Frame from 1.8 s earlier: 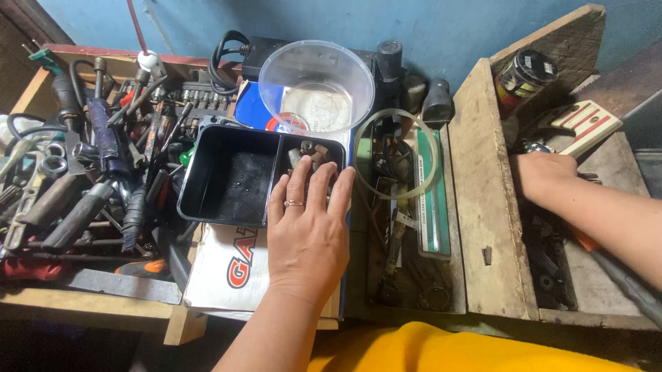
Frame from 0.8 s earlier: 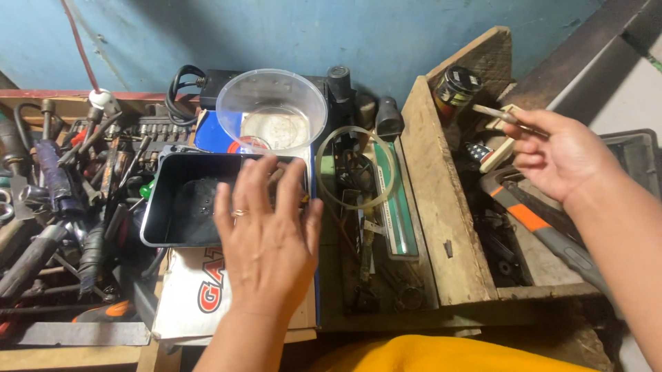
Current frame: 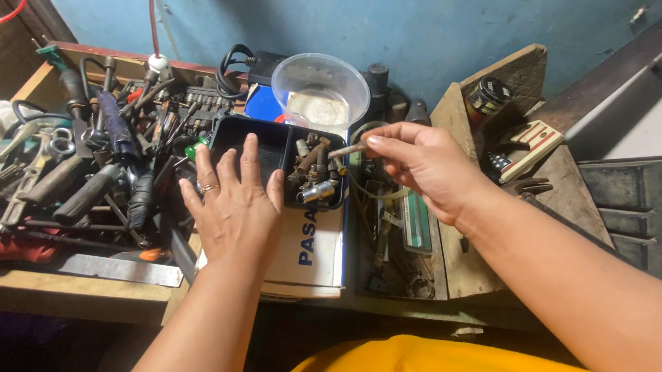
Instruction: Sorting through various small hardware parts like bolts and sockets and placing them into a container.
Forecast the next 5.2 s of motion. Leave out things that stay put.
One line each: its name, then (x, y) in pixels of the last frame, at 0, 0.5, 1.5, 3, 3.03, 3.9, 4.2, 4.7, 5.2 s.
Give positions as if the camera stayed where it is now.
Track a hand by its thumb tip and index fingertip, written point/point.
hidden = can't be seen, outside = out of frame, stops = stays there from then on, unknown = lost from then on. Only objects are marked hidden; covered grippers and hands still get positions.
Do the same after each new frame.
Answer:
long metal bolt: (349, 150) (306, 137) hidden (299, 154) (299, 154) hidden hidden hidden hidden
left hand: (278, 176)/(249, 136) (280, 178)/(253, 138) (274, 174)/(252, 142) (240, 123)/(234, 117) (255, 118)/(250, 117) (303, 141)/(295, 147) (298, 140)/(290, 145) (301, 147)/(293, 148) (301, 149)/(293, 151)
right hand: (374, 141)/(367, 140) (316, 134)/(314, 123) (287, 178)/(285, 159) (391, 186)/(384, 179) (394, 187)/(387, 181) (498, 187)/(493, 188) (517, 166)/(505, 166) (465, 202)/(478, 209) (484, 204)/(490, 212)

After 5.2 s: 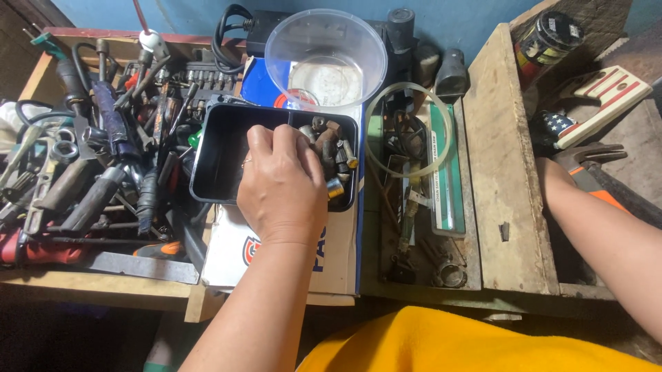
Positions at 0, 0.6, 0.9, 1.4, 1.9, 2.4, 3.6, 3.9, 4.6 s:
left hand: (306, 146)/(296, 149) (306, 152)/(300, 150) (306, 150)/(299, 150) (306, 152)/(294, 147) (307, 149)/(299, 147) (311, 154)/(303, 151) (311, 153)/(303, 149) (313, 156)/(305, 152) (313, 159)/(302, 154)
right hand: (539, 171)/(546, 180) (480, 158)/(468, 164) (499, 162)/(492, 167) (517, 173)/(518, 175) (527, 167)/(534, 166) (519, 224)/(522, 212) (521, 138)/(521, 145) (529, 206)/(542, 191) (499, 155)/(488, 162)

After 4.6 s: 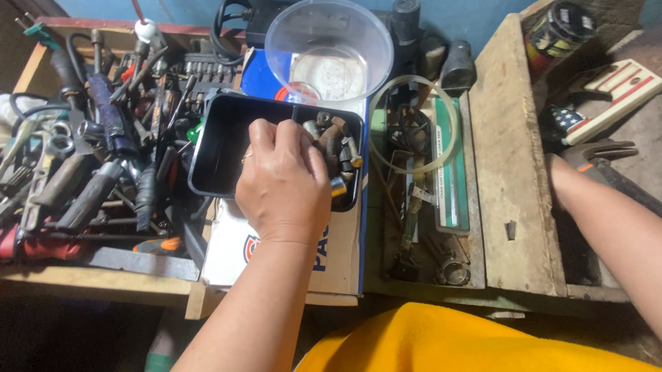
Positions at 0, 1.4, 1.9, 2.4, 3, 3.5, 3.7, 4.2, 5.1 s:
right hand: (507, 146)/(495, 153) (546, 151)/(550, 150) unknown

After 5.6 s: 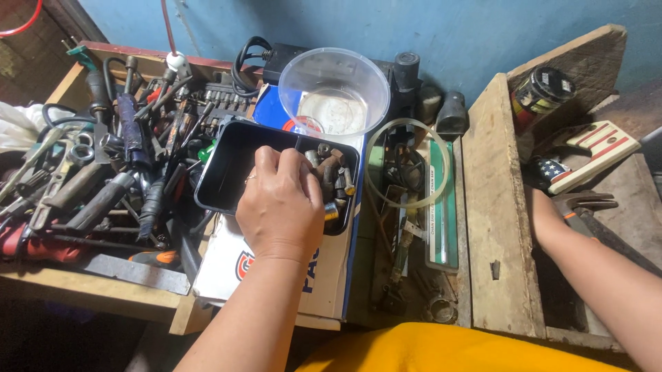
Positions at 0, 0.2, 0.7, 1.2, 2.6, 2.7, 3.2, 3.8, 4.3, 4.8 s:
small flat metal piece: hidden hidden hidden (554, 105) (354, 166) (348, 166) hidden hidden hidden hidden
left hand: (307, 173)/(302, 169) (308, 171)/(303, 171) (303, 172)/(301, 164) (291, 173)/(290, 155) (289, 175)/(264, 140) (289, 173)/(266, 139) (288, 169)/(266, 135) (288, 172)/(270, 139) stops
right hand: (503, 188)/(497, 191) (512, 205)/(520, 202) (556, 185)/(557, 183) (563, 117)/(566, 105) (353, 173)/(362, 160) (350, 174)/(360, 161) (362, 200)/(365, 179) (505, 206)/(490, 194) (523, 235)/(529, 231) (523, 234)/(518, 248)

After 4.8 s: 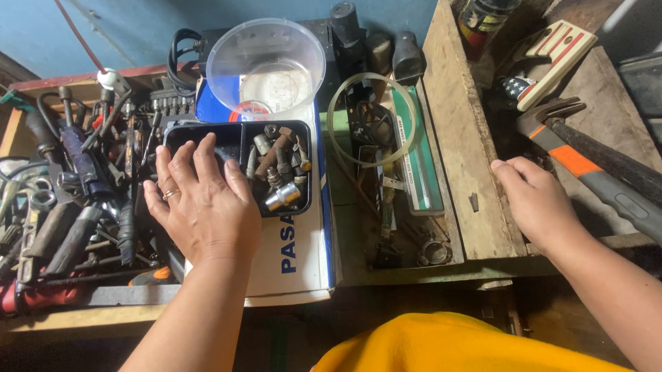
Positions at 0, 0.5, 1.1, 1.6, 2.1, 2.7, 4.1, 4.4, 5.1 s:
left hand: (232, 165)/(209, 137) (228, 163)/(209, 138) (231, 165)/(212, 141) (228, 164)/(224, 159) (229, 165)/(226, 163) (228, 166)/(225, 161) (232, 171)/(215, 147) stops
right hand: (496, 164)/(496, 180) (499, 163)/(494, 181) (543, 114)/(521, 111) (523, 131)/(514, 121) (494, 128)/(496, 116) (499, 121)/(510, 113) unknown

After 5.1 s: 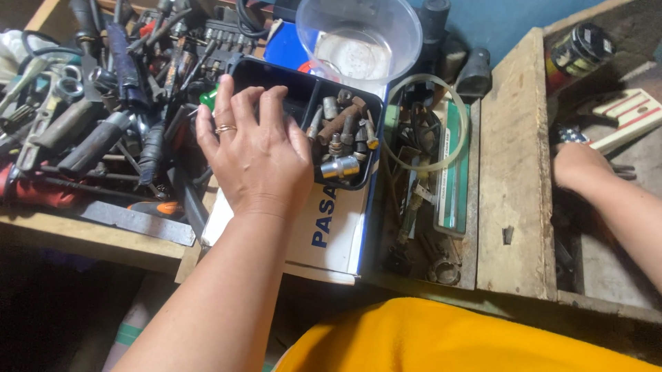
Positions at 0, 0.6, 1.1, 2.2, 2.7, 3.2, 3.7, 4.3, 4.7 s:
flat metal strip with hole: hidden hidden hidden (616, 141) (428, 116) (407, 85) (368, 104) (369, 112) hidden
left hand: (288, 122)/(280, 91) (289, 121)/(282, 94) (288, 121)/(280, 93) (290, 120)/(285, 105) stops
right hand: (551, 161)/(556, 156) (544, 170)/(546, 169) (551, 189)/(548, 182) (639, 137)/(657, 138) (449, 112)/(456, 103) (419, 77)/(428, 72) (373, 112)/(388, 104) (376, 112)/(382, 106) (372, 122)/(379, 114)

